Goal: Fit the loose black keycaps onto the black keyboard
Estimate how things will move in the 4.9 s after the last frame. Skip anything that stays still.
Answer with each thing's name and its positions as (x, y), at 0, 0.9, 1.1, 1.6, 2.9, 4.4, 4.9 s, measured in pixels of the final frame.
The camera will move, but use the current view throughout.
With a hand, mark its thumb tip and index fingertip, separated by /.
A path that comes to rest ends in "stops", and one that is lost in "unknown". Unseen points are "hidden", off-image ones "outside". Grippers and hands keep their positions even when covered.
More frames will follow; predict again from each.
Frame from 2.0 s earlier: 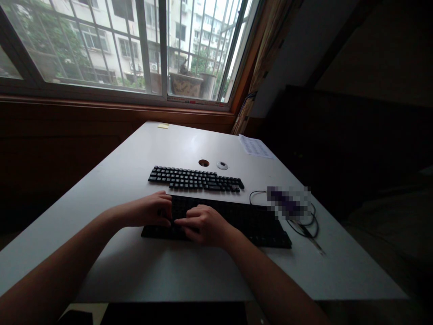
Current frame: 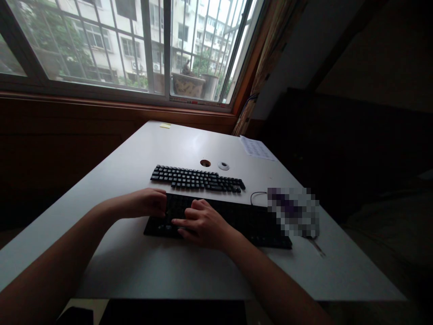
left hand: (166, 214)/(164, 214) (164, 207)/(154, 209) (165, 198)/(153, 201) (169, 190)/(174, 182) (168, 190)/(170, 186) stops

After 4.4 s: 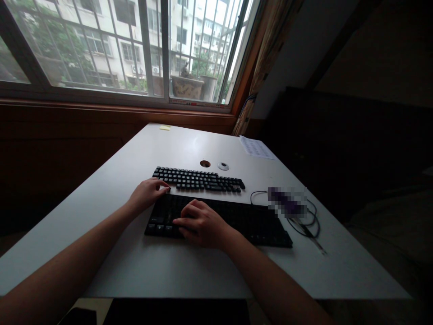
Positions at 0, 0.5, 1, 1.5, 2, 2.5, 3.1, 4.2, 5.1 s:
black keycap: (169, 189) (170, 189) (170, 187) (171, 186) (171, 187) (171, 187) (170, 187) (176, 197) (181, 208)
left hand: (168, 188)/(169, 188) (169, 189)/(169, 189) (170, 187)/(170, 186) (171, 188)/(170, 186) (171, 189)/(171, 186) (171, 189)/(171, 188) (171, 189)/(171, 188) (176, 198)/(176, 195) (178, 210)/(179, 206)
right hand: (180, 230)/(174, 223) (180, 231)/(173, 225) (175, 241)/(162, 230) (174, 239)/(162, 230) (174, 238)/(163, 230) (174, 238)/(162, 229) (173, 237)/(162, 230) (192, 204)/(189, 202) (183, 215)/(184, 208)

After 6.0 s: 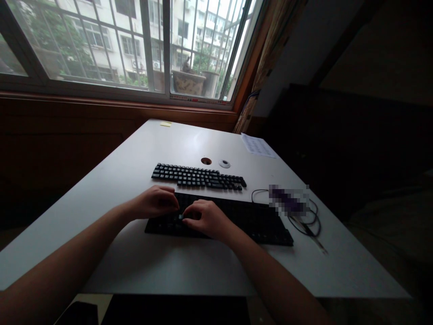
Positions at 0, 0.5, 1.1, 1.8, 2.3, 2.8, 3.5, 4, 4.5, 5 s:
left hand: (176, 210)/(178, 210) (176, 212)/(176, 212) (177, 212)/(176, 212) (171, 185)/(162, 196) (171, 185)/(162, 196) (169, 184)/(161, 196) (168, 183)/(160, 195) (168, 184)/(161, 196) (166, 180)/(161, 192) (166, 180)/(161, 191)
right hand: (184, 222)/(183, 218) (185, 224)/(184, 219) (185, 217)/(185, 216) (181, 218)/(183, 197) (182, 219)/(182, 201) (186, 217)/(180, 215) (186, 223)/(182, 222) (186, 222)/(183, 222) (178, 227)/(173, 225) (176, 231)/(171, 225)

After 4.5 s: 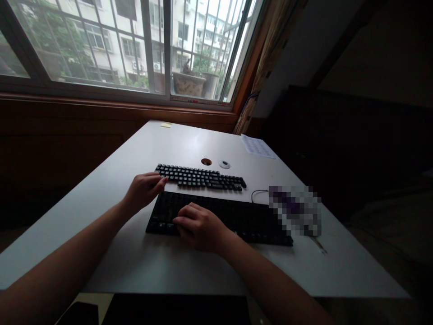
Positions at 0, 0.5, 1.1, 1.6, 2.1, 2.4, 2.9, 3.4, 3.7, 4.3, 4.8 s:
right hand: (179, 227)/(174, 225) (176, 231)/(171, 225) (175, 232)/(166, 225) (175, 233)/(164, 225) (175, 234)/(163, 225) (175, 233)/(164, 223) (175, 231)/(167, 222) (175, 231)/(167, 223) stops

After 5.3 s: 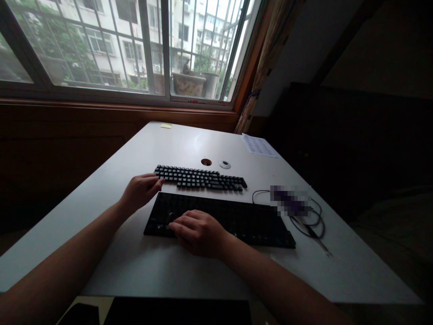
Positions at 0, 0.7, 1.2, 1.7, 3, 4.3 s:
black keycap: (179, 185) (179, 185) (179, 185) (178, 186) (178, 186) (187, 222)
left hand: (163, 182)/(159, 192) (176, 189)/(180, 184) (177, 190)/(181, 184) (175, 191)/(177, 187) (178, 186)/(175, 186) (186, 223)/(186, 220)
right hand: (176, 236)/(169, 229) (179, 234)/(172, 231) (201, 210)/(192, 205) (208, 204)/(199, 199) (216, 197)/(207, 191) (216, 197)/(208, 193)

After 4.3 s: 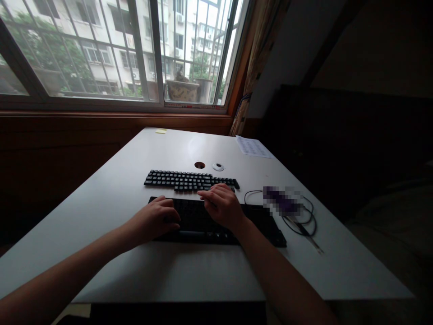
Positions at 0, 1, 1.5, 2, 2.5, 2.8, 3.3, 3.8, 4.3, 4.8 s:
left hand: (178, 226)/(178, 223) (177, 227)/(178, 225) (177, 227)/(178, 226) (177, 221)/(176, 217) (145, 195)/(140, 202) (149, 200)/(144, 205) (150, 201)/(152, 198) stops
right hand: (206, 199)/(197, 195) (203, 200)/(196, 198) (203, 201)/(195, 198) (201, 201)/(193, 198) (182, 221)/(188, 218) (179, 223)/(188, 218) (178, 225)/(187, 219) (178, 225)/(187, 219) (181, 218)/(186, 215) (203, 194)/(199, 195)

